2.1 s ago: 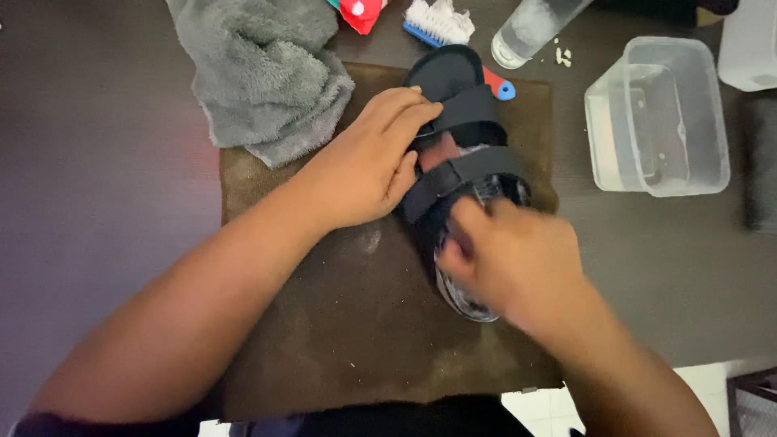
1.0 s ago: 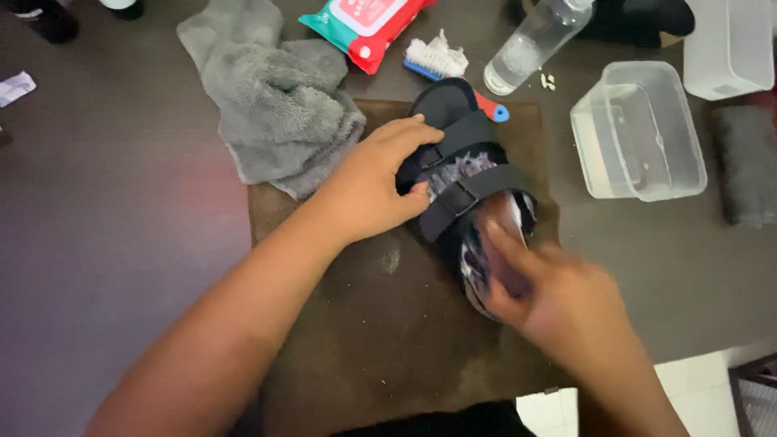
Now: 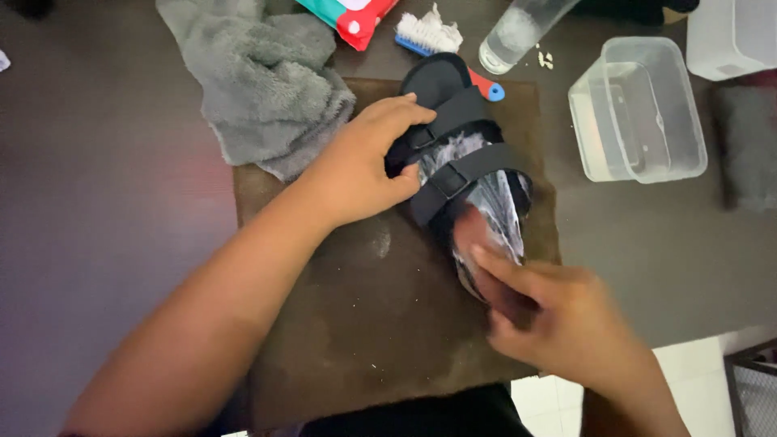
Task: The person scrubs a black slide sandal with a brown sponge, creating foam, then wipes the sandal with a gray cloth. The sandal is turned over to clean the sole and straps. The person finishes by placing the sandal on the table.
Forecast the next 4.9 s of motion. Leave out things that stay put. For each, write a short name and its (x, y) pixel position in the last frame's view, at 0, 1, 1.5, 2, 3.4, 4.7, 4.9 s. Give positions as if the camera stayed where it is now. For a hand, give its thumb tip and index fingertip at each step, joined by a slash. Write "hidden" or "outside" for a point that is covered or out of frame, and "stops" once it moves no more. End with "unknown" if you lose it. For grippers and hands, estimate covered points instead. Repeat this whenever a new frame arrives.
brown wooden scrub brush: (493, 265) (479, 250) (461, 212) (474, 194) (474, 192) (487, 241) (474, 207)
right hand: (502, 314)/(478, 253) (465, 252)/(464, 207) (458, 232)/(469, 205) (474, 214)/(481, 189) (467, 219)/(480, 182) (480, 259)/(484, 209) (471, 229)/(477, 188)

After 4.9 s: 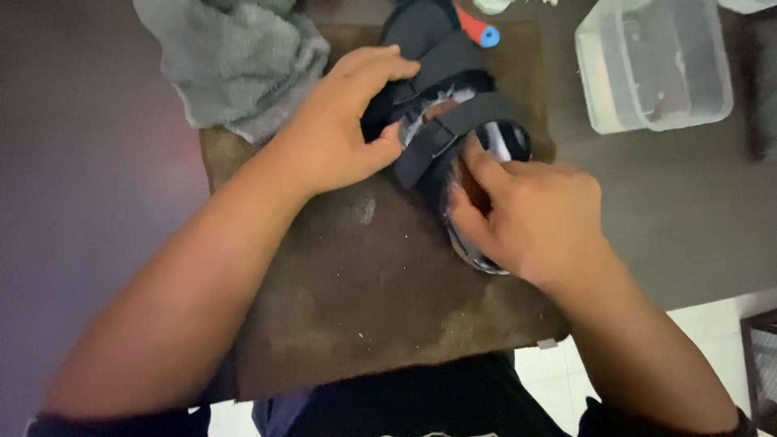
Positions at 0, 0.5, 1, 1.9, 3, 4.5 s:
brown wooden scrub brush: (465, 164) (516, 266) (504, 245) (493, 214) (465, 209) (478, 121)
right hand: (461, 188)/(468, 142) (532, 298)/(516, 261) (513, 275)/(502, 227) (493, 242)/(493, 195) (444, 211)/(449, 166) (467, 164)/(484, 130)

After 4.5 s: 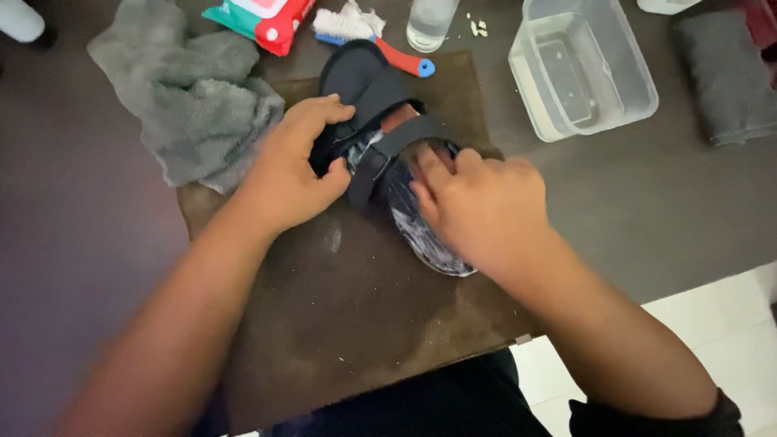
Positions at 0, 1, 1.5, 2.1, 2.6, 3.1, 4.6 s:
brown wooden scrub brush: (422, 148) (409, 179) (410, 228) (445, 210) (470, 203) (461, 229) (458, 267)
right hand: (419, 187)/(428, 155) (409, 210)/(410, 168) (398, 238)/(398, 193) (456, 249)/(443, 195) (483, 222)/(458, 194) (475, 257)/(448, 219) (464, 291)/(450, 243)

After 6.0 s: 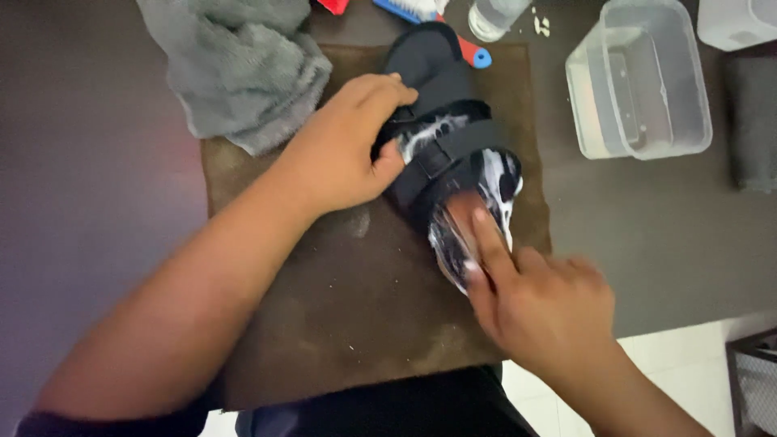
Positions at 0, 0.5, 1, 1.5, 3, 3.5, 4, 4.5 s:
brown wooden scrub brush: (478, 243) (483, 214) (485, 213) (484, 223) (466, 228) (581, 233) (545, 178) (522, 222)
left hand: (388, 147)/(411, 96) (385, 146)/(410, 97) (387, 146)/(408, 97) (384, 145)/(409, 96) (380, 147)/(407, 98) (404, 135)/(420, 67) (499, 224)/(490, 134) (492, 202)/(508, 202)
right hand: (477, 265)/(478, 213) (479, 239)/(487, 182) (480, 235)/(489, 177) (479, 245)/(486, 188) (461, 239)/(449, 183) (631, 237)/(558, 212) (564, 262)/(552, 157) (552, 239)/(510, 170)

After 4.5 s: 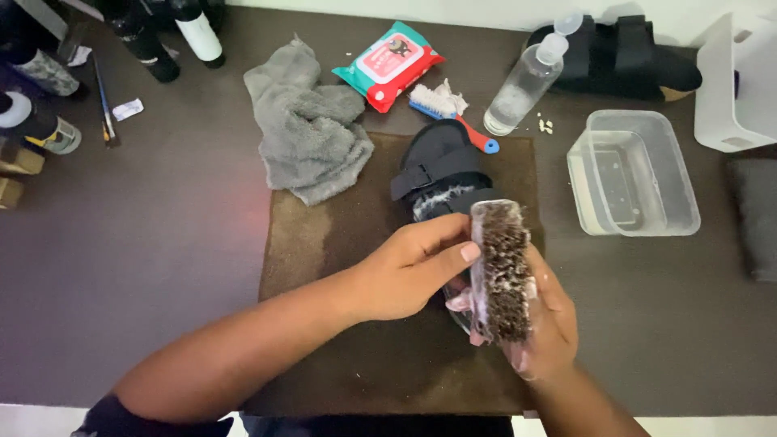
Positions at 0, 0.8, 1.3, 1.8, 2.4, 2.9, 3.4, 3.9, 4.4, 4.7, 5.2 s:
black slide sandal with foamy footbed: (452, 202) (452, 202) (452, 202) (452, 202) (452, 202) (452, 202) (461, 244) (446, 240) (455, 241) (455, 246) (458, 248)
brown wooden scrub brush: (501, 271) (363, 272) (353, 286) stops
fluffy gray cloth: (307, 125) (307, 125) (307, 125) (330, 128) (570, 206) (698, 248) (737, 279) (467, 252) (465, 290) (463, 317) (587, 322)
left hand: (472, 249)/(489, 253) (353, 255)/(347, 262) (308, 183)/(294, 179) (318, 121)/(301, 91) (557, 237)/(536, 216) (546, 258)/(555, 172) (428, 215)/(461, 199) (461, 223)/(450, 208) (457, 200)/(472, 205) (455, 203)/(474, 206) (489, 245)/(497, 219)
right hand: (525, 286)/(501, 232) (542, 294)/(538, 235) (539, 288)/(539, 237) (563, 273)/(568, 231) (514, 285)/(585, 247) (738, 244)/(766, 240) (647, 348)/outside (475, 262)/(475, 214) (472, 326)/(461, 306) (486, 350)/(473, 338) (608, 373)/(608, 358)

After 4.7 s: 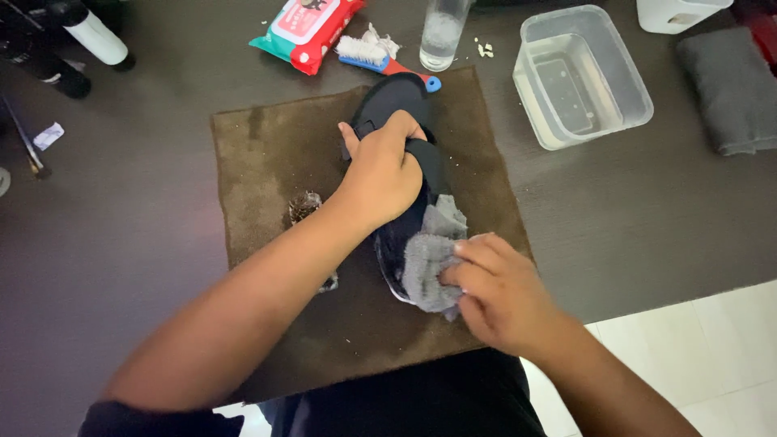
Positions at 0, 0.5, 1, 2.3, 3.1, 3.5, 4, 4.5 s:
fluffy gray cloth: (435, 261) (553, 234) (601, 195) (483, 256) (499, 240) (457, 226) (441, 208) (442, 201)
left hand: (401, 149)/(422, 148) (444, 183)/(446, 154) (445, 175)/(441, 156) (424, 159)/(417, 164) (441, 168)/(414, 167) (399, 124)/(400, 110) (396, 140)/(403, 99) (396, 147)/(401, 100)
right hand: (463, 287)/(448, 278) (580, 277)/(579, 264) (605, 218)/(638, 209) (465, 268)/(477, 248) (507, 268)/(507, 247) (467, 267)/(472, 234) (401, 235)/(395, 230) (396, 226)/(407, 226)

